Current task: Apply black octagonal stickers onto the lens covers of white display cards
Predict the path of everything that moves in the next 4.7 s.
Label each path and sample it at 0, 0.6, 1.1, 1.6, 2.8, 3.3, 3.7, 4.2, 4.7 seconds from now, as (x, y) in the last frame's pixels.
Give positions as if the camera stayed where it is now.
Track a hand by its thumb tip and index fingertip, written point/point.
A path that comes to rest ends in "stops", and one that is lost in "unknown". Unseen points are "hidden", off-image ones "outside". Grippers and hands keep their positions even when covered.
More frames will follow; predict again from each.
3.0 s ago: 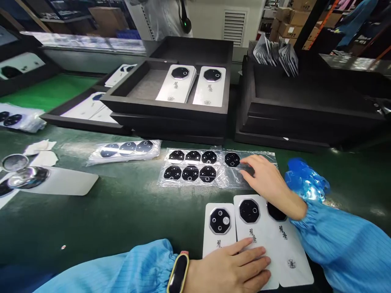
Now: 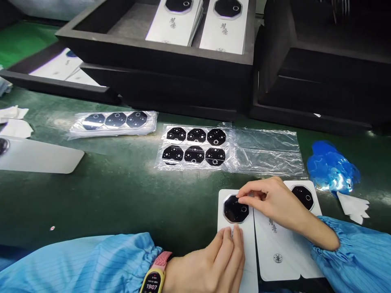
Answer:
left hand: (238, 271)/(240, 243) (237, 272)/(241, 242) (237, 269)/(241, 242) (237, 268)/(240, 241) (235, 264)/(240, 241) (237, 262)/(240, 240) (236, 258)/(241, 238) (236, 250)/(239, 235) (239, 250)/(238, 239)
right hand: (237, 196)/(235, 203) (237, 196)/(237, 203) (241, 194)/(238, 202) (238, 195)/(237, 203) (240, 195)/(238, 203) (243, 195)/(238, 204) (250, 199)/(238, 204) (249, 198)/(238, 202) (245, 204)/(240, 215)

